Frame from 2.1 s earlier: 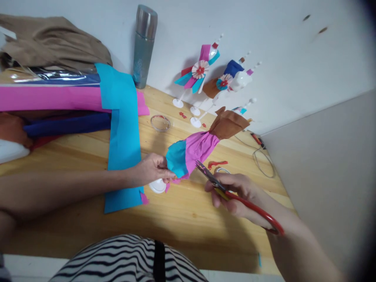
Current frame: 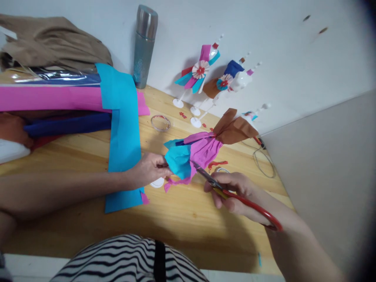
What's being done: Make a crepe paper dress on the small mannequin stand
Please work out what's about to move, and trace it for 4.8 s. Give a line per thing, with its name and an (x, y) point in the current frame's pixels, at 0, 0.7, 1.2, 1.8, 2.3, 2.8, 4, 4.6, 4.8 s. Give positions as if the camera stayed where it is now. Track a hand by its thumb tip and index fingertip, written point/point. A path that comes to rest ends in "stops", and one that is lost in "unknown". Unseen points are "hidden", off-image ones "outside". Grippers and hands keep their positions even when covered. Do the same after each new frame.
small mannequin stand with brown, pink and turquoise crepe paper dress: (201, 149) (202, 149) (202, 149) (187, 131) (189, 131) (199, 148) (202, 160) (200, 179) (202, 184)
scissors with red and yellow handles: (226, 193) (225, 192) (223, 191) (209, 201) (184, 184) (189, 196) stops
left hand: (174, 174)/(174, 175) (174, 174)/(173, 176) (174, 173)/(173, 175) (176, 164)/(171, 174) (179, 165)/(175, 171) (183, 181)/(172, 185) (176, 141)/(186, 150) (188, 161)/(193, 165) (196, 182)/(195, 180)
right hand: (224, 208)/(207, 196) (221, 206)/(207, 197) (216, 202)/(204, 196) (191, 214)/(204, 208) (186, 187)/(181, 173) (220, 139)/(200, 131) (230, 159)/(212, 144) (238, 193)/(206, 161) (247, 190)/(202, 160)

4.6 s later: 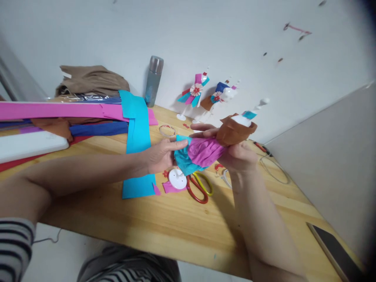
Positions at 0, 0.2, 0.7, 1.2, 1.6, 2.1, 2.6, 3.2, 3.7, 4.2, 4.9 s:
small mannequin stand with brown, pink and turquoise crepe paper dress: (204, 150) (206, 151) (206, 149) (203, 149) (204, 154) (205, 150) (198, 143) (207, 137) (199, 132) (200, 133) (206, 136)
left hand: (194, 139)/(198, 145) (201, 149)/(201, 155) (198, 141)/(201, 146) (197, 141)/(198, 149) (197, 147)/(197, 153) (195, 148)/(195, 152) (183, 135)/(189, 146) (194, 166)/(186, 169) (191, 160)/(186, 166) (194, 166)/(186, 168) (191, 168)/(185, 170)
right hand: (232, 147)/(206, 132) (237, 141)/(203, 132) (231, 134)/(212, 133) (222, 126)/(205, 131) (230, 134)/(209, 135) (232, 131)/(208, 125) (210, 126)/(204, 129) (227, 114)/(216, 130) (217, 127)/(219, 134) (202, 145)/(208, 140) (218, 135)/(221, 139)

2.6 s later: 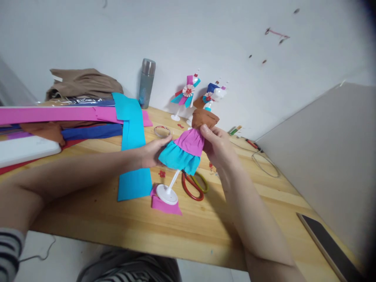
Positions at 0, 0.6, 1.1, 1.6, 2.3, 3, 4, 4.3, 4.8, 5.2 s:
small mannequin stand with brown, pink and turquoise crepe paper dress: (191, 142) (199, 136) (191, 131) (192, 132) (198, 135) (193, 130) (180, 160) stops
left hand: (177, 135)/(183, 146) (188, 164)/(181, 168) (185, 159)/(180, 165) (187, 164)/(181, 167) (185, 167)/(180, 169) (184, 162)/(174, 162) (183, 183)/(174, 191) (175, 183)/(158, 183) (177, 162)/(171, 173) (180, 171)/(172, 179)
right hand: (200, 125)/(196, 129) (217, 113)/(208, 129) (207, 125)/(209, 132) (195, 144)/(200, 138) (208, 133)/(211, 137) (204, 134)/(203, 134) (186, 161)/(187, 161) (187, 161)/(187, 161) (182, 157)/(185, 159) (184, 155)/(186, 158)

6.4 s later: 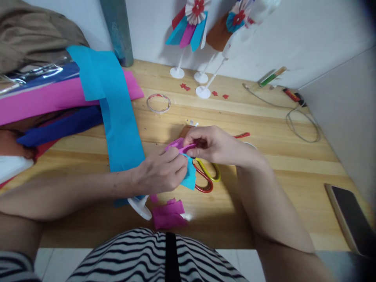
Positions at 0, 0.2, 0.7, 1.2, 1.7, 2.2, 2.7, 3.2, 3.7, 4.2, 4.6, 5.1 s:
small mannequin stand with brown, pink and turquoise crepe paper dress: (179, 150) (179, 150) (179, 150) (179, 150) (177, 150) (174, 151) (174, 152) (174, 151) (178, 152) (176, 157) (179, 157) (179, 154)
left hand: (184, 163)/(181, 165) (184, 164)/(180, 167) (183, 167)/(181, 169) (184, 168)/(179, 171) (186, 171)/(181, 171) (185, 173)/(181, 173) (186, 176)/(180, 176) (186, 176)/(181, 176) (192, 204)/(171, 173) (178, 149)/(167, 152) (178, 147)/(172, 153) (176, 144)/(169, 153)
right hand: (184, 152)/(186, 152) (183, 151)/(187, 156) (184, 146)/(189, 151) (180, 152)/(183, 155) (180, 146)/(184, 149) (178, 153)/(181, 157) (178, 146)/(182, 150) (179, 144)/(181, 148) (176, 145)/(180, 149) (174, 145)/(180, 149) (184, 146)/(186, 145) (189, 147)/(191, 150)

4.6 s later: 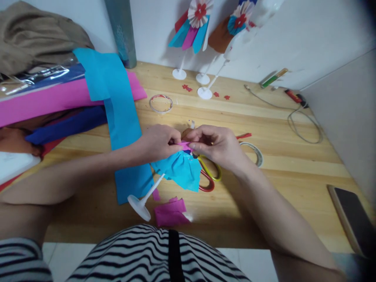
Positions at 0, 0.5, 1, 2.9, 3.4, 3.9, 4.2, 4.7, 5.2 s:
small mannequin stand with brown, pink and turquoise crepe paper dress: (181, 156) (181, 153) (183, 154) (187, 154) (190, 155) (191, 156) (192, 157) (193, 157) (191, 155)
left hand: (180, 146)/(174, 152) (179, 143)/(171, 152) (188, 146)/(183, 151) (189, 150)/(185, 156) (186, 155)/(185, 155) (191, 153)/(186, 154) (187, 151)/(183, 155) (194, 153)/(188, 157) (188, 146)/(182, 154)
right hand: (186, 145)/(188, 144) (191, 147)/(193, 149) (195, 141)/(200, 145) (207, 141)/(202, 160) (197, 149)/(198, 152) (197, 151)/(200, 154) (200, 155)/(203, 163) (207, 157)/(207, 158) (194, 168)/(192, 158)

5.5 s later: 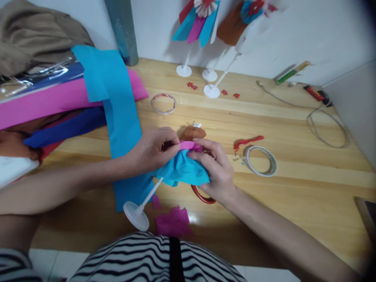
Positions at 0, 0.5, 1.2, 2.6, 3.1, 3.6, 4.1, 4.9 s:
small mannequin stand with brown, pink and turquoise crepe paper dress: (184, 154) (184, 155) (184, 158) (184, 139) (187, 135) (184, 132) (182, 130) (190, 116)
left hand: (180, 146)/(176, 153) (181, 149)/(177, 156) (181, 157)/(177, 158) (164, 161)/(179, 146) (164, 165)/(179, 155) (167, 161)/(178, 154) (166, 159)/(174, 153) (181, 156)/(174, 153)
right hand: (190, 165)/(186, 158) (187, 169)/(188, 161) (197, 177)/(192, 167) (196, 177)/(191, 162) (206, 176)/(195, 183) (214, 162)/(204, 157) (199, 170)/(181, 171) (212, 89)/(207, 97)

